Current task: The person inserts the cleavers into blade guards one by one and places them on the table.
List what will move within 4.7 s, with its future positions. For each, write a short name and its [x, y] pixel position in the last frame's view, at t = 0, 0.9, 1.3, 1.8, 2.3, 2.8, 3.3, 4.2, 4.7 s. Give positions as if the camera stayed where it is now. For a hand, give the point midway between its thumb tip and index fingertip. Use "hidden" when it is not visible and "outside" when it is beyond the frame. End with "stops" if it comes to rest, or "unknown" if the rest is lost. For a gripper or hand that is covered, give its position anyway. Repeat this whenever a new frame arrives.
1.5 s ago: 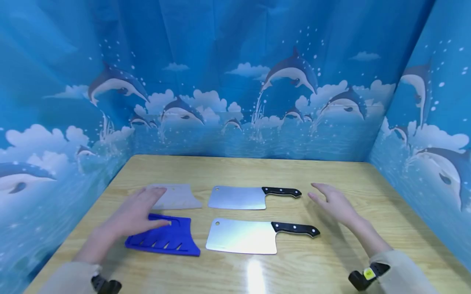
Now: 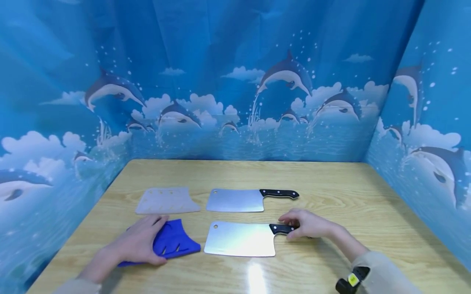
blue blade guard: [166, 242] [178, 226] [186, 220] [192, 219] [193, 219] [196, 220] [201, 216] [198, 226] [199, 231]
steel cleaver with black handle: [256, 238] [262, 236] [268, 231] [269, 211] [263, 207] [266, 207] [267, 205] [271, 229] [273, 232]
left hand: [167, 238] [180, 226] [188, 220] [194, 218] [196, 218] [200, 219] [203, 215] [201, 224] [203, 230]
right hand: [282, 229] [283, 230] [286, 224] [288, 209] [284, 205] [285, 204] [287, 204] [289, 218] [289, 220]

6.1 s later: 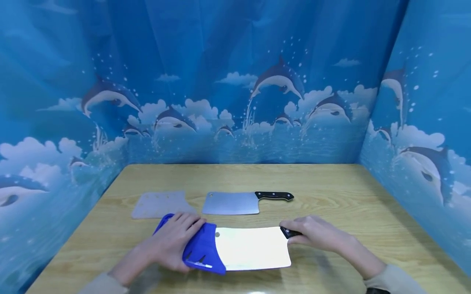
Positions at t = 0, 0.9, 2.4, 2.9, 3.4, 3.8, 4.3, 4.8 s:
blue blade guard: [192, 243] [192, 234] [199, 229] [216, 226] [214, 232] [208, 236] [195, 239] [193, 240]
steel cleaver with black handle: [268, 247] [256, 232] [252, 227] [238, 224] [236, 230] [229, 233] [213, 236] [212, 237]
left hand: [200, 244] [199, 235] [210, 229] [226, 227] [222, 233] [209, 236] [196, 240] [195, 241]
right hand: [282, 234] [270, 221] [265, 216] [251, 217] [249, 223] [245, 227] [247, 231] [244, 231]

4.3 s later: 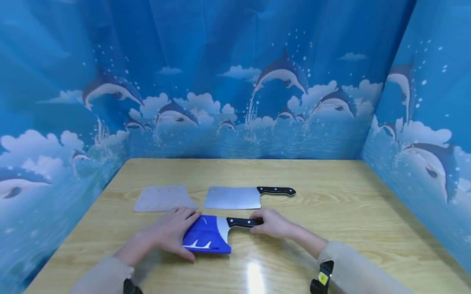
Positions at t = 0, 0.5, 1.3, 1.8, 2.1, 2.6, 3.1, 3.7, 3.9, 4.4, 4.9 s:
translucent white blade guard: [165, 198] [165, 198] [165, 198] [165, 198] [165, 198] [168, 198] [170, 199] [165, 195] [173, 198] [194, 209] [202, 211]
steel cleaver with black handle: [247, 197] [247, 197] [247, 197] [247, 197] [247, 197] [246, 197] [247, 198] [247, 198] [246, 199] [254, 202] [264, 198]
left hand: [197, 235] [197, 235] [178, 206] [163, 191] [166, 193] [174, 198] [172, 195] [165, 191] [173, 194] [196, 206] [203, 211]
right hand: [249, 226] [246, 227] [268, 205] [287, 183] [286, 184] [276, 187] [275, 189] [269, 190] [266, 194] [276, 199] [283, 196]

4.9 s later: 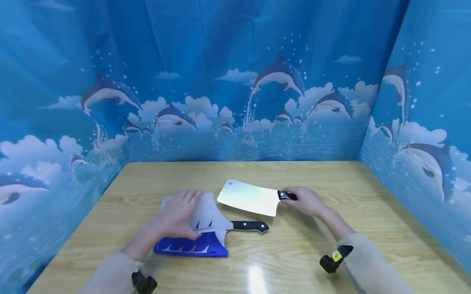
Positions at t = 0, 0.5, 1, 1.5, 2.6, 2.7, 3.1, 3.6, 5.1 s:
translucent white blade guard: [197, 212] [196, 212] [196, 212] [197, 212] [196, 212] [196, 213] [196, 218] [198, 224] [203, 231]
steel cleaver with black handle: [262, 200] [264, 197] [262, 197] [261, 196] [260, 208] [262, 211] [264, 216] [268, 224] [259, 231]
left hand: [201, 213] [200, 213] [200, 213] [201, 213] [199, 213] [199, 213] [200, 218] [203, 223] [215, 231]
right hand: [281, 197] [285, 195] [284, 195] [284, 194] [280, 203] [280, 205] [282, 210] [285, 212] [275, 224]

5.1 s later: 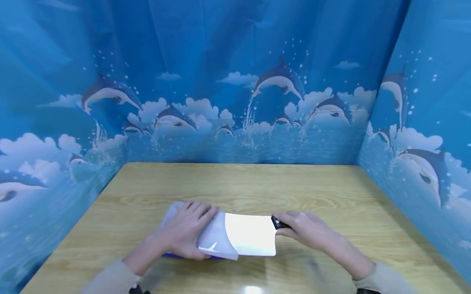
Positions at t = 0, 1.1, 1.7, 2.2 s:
translucent white blade guard: [202, 232] [215, 229] [213, 223] [203, 205]
steel cleaver with black handle: [258, 234] [237, 226] [236, 222] [224, 202]
left hand: [214, 232] [222, 231] [203, 220] [194, 203]
right hand: [274, 227] [249, 222] [252, 217] [264, 198]

